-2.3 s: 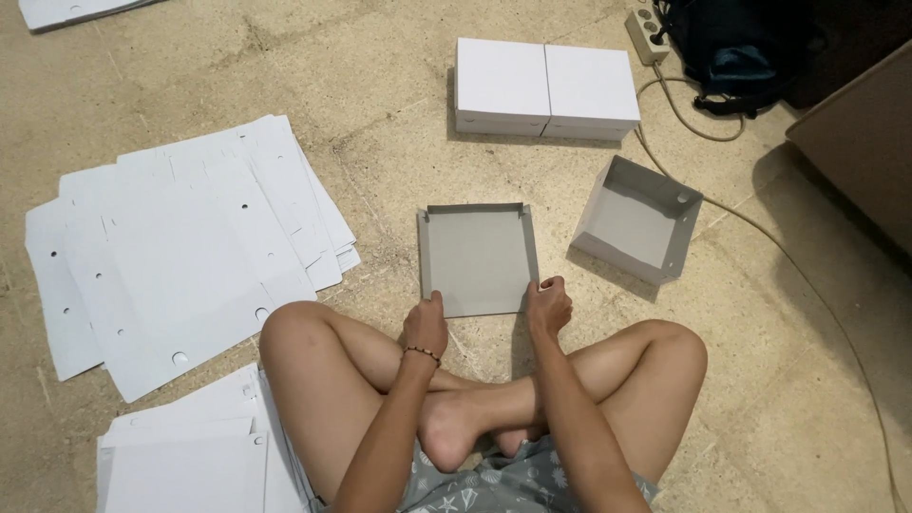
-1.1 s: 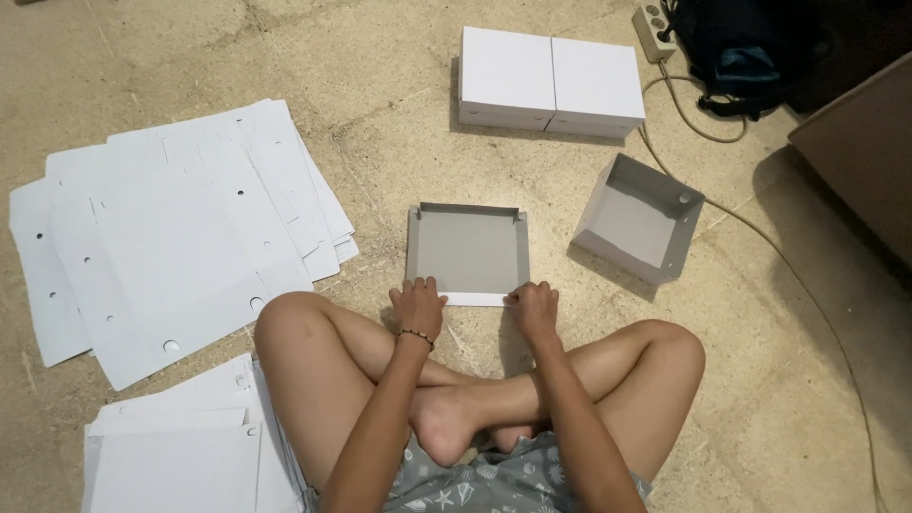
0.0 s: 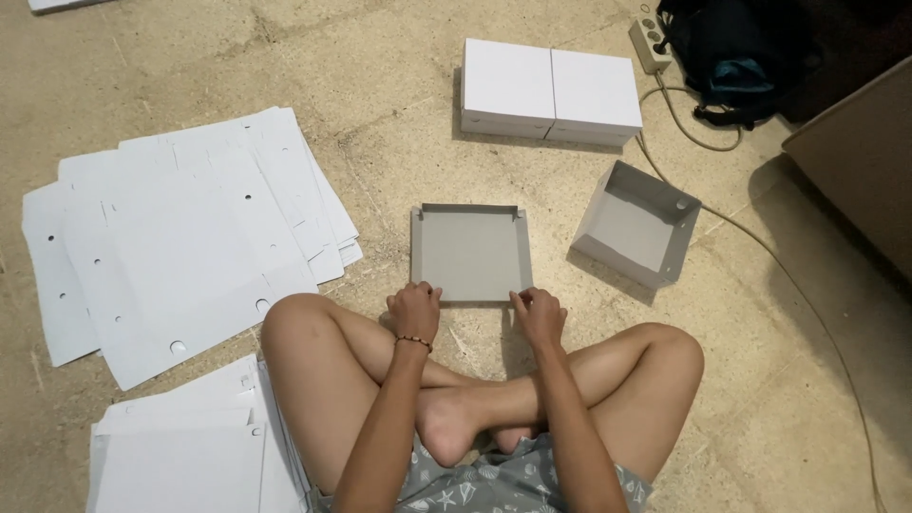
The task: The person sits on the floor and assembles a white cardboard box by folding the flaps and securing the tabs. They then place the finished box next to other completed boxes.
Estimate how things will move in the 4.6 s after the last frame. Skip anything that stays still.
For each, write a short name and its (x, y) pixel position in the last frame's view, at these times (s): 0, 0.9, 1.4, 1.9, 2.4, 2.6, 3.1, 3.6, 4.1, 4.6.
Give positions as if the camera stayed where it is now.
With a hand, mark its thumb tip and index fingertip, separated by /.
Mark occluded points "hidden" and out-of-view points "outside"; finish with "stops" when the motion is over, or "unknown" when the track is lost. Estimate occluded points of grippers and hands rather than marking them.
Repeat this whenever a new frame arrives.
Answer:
white cardboard box lid with grey inside: (470, 254) (457, 254) (447, 252) (447, 251) (447, 251) (446, 250) (431, 248) (472, 253) (495, 240) (475, 234)
left hand: (440, 287)/(429, 297) (501, 312)/(495, 305) (493, 300)/(493, 293) (492, 299)/(493, 291) (493, 302)/(493, 294) (496, 303)/(494, 295) (493, 293)/(491, 282) (436, 291)/(419, 275) (465, 306)/(478, 293) (478, 299)/(480, 297)
right hand: (510, 292)/(520, 298) (511, 296)/(511, 300) (502, 292)/(499, 295) (500, 290)/(497, 291) (497, 295)/(497, 296) (497, 296)/(498, 298) (498, 296)/(493, 293) (538, 278)/(546, 281) (499, 299)/(509, 298) (492, 296)/(499, 297)

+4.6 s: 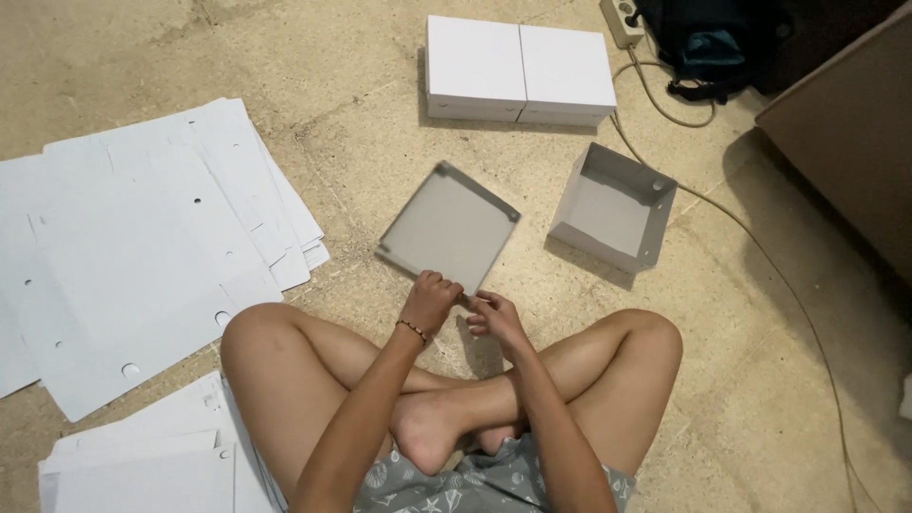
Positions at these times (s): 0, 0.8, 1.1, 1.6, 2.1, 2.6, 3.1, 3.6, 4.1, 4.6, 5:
white cardboard box lid with grey inside: (447, 229) (429, 303) (435, 305) (434, 302) (430, 303) (433, 286) (461, 268) (448, 265) (453, 271) (435, 279) (432, 292)
left hand: (454, 297)/(456, 294) (482, 286)/(480, 265) (473, 275)/(479, 270) (488, 289)/(483, 280) (488, 289)/(485, 283) (501, 278)/(490, 271) (420, 324)/(421, 326) (389, 306)/(386, 292) (388, 307)/(385, 296) (438, 316)/(436, 302) (471, 338)/(471, 337)
right hand: (468, 296)/(476, 295) (497, 290)/(497, 283) (501, 289)/(499, 284) (498, 287)/(500, 280) (495, 289)/(498, 282) (481, 311)/(489, 277) (495, 297)/(515, 267) (505, 309)/(514, 303) (501, 323)/(507, 309) (507, 288)/(516, 288) (503, 295)/(511, 290)

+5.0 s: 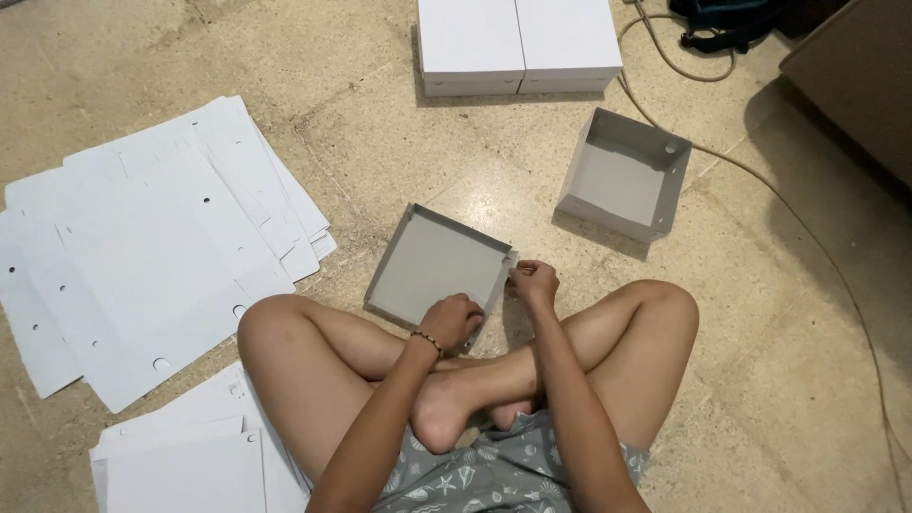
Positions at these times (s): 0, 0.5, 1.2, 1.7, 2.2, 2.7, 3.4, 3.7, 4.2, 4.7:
white cardboard box lid with grey inside: (439, 274) (438, 277) (430, 283) (427, 278) (430, 251) (448, 258) (426, 256) (422, 260) (418, 259) (409, 258)
left hand: (480, 316)/(481, 316) (499, 264)/(500, 236) (484, 247)/(486, 246) (485, 252)/(488, 248) (510, 248)/(503, 239) (460, 326)/(458, 333) (484, 318)/(474, 293) (482, 314)/(472, 298) (478, 312)/(472, 304) (472, 299)/(469, 285)
right hand: (511, 272)/(520, 266) (513, 267)/(514, 257) (504, 251)/(502, 249) (497, 251)/(498, 248) (488, 286)/(493, 255) (500, 260)/(535, 244) (480, 288)/(484, 303) (488, 292)/(491, 296) (477, 302)/(480, 307) (477, 287)/(476, 296)

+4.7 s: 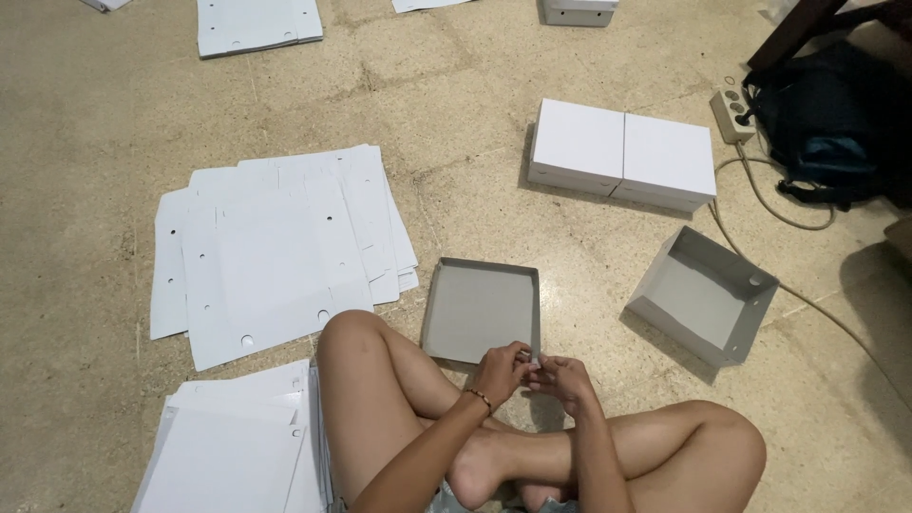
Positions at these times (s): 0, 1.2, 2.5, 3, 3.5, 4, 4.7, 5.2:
white cardboard box lid with grey inside: (482, 312) (487, 308) (480, 306) (478, 306) (472, 304) (478, 308) (528, 323) (520, 330)
left hand: (530, 366)/(531, 352) (301, 239)/(253, 245) (528, 359)/(528, 348) (534, 351)/(532, 345) (530, 346)/(528, 340) (531, 358)/(536, 350) (486, 376)/(490, 387) (469, 369)/(475, 379)
right hand: (537, 357)/(532, 366) (546, 350)/(543, 349) (540, 348)/(534, 351) (536, 349)/(531, 349) (537, 346)/(529, 349) (546, 343)/(532, 355) (569, 361)/(596, 344) (572, 381)/(576, 364)

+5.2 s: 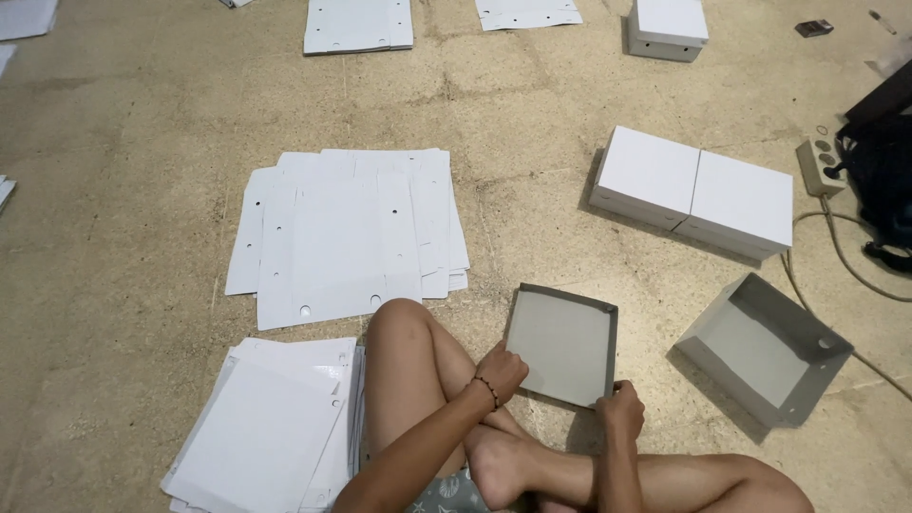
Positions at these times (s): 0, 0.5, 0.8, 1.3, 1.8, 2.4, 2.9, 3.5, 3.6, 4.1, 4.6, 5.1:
white cardboard box lid with grey inside: (561, 345) (563, 346) (567, 341) (571, 325) (570, 330) (551, 247) (519, 253) (612, 362) (618, 341) (567, 295) (564, 292) (563, 300)
deep cardboard box base with holes: (764, 351) (764, 351) (764, 351) (764, 351) (764, 351) (729, 333) (565, 302) (548, 272) stops
left hand: (505, 373)/(508, 384) (515, 383)/(512, 379) (511, 358)/(504, 329) (529, 309)/(516, 290) (536, 291)/(534, 290) (481, 230)/(486, 224) (446, 223)/(448, 218) (540, 302)/(533, 272) (549, 307)/(538, 299) (528, 310)/(514, 289) (525, 305)/(511, 285) (521, 321)/(501, 332)
right hand: (607, 405)/(613, 389) (605, 404)/(615, 393) (603, 400)/(616, 392) (610, 361)/(635, 356) (620, 330)/(620, 329) (669, 348)/(671, 343) (533, 363)/(537, 347) (684, 425)/(688, 413) (674, 417)/(683, 410) (606, 361)/(632, 363) (598, 355)/(622, 361) (602, 370)/(605, 383)

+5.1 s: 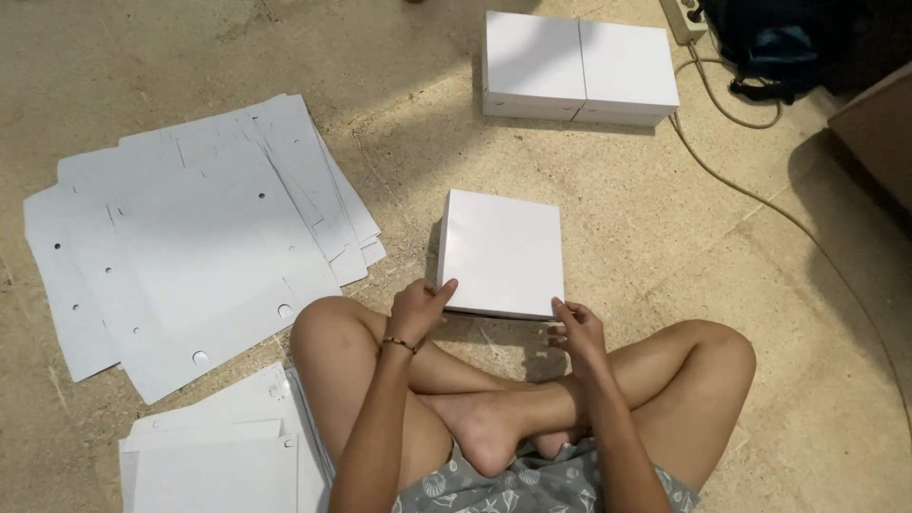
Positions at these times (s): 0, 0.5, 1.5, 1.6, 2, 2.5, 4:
white cardboard box lid with grey inside: (502, 254) (502, 255) (510, 261) (509, 253) (459, 211) (399, 65) (430, 52)
deep cardboard box base with holes: (500, 268) hidden hidden hidden hidden (400, 109) (427, 104)
left hand: (459, 283)/(441, 299) (453, 287)/(435, 290) (483, 230)/(459, 228) (489, 220)/(461, 212) (426, 175)/(400, 192) (397, 188)/(364, 184) (197, 326)/(166, 326)
right hand: (553, 300)/(557, 307) (552, 301)/(559, 302) (549, 239)/(569, 215) (553, 238)/(569, 214) (483, 276)/(486, 229) (419, 119)/(415, 79) (365, 262)/(374, 244)

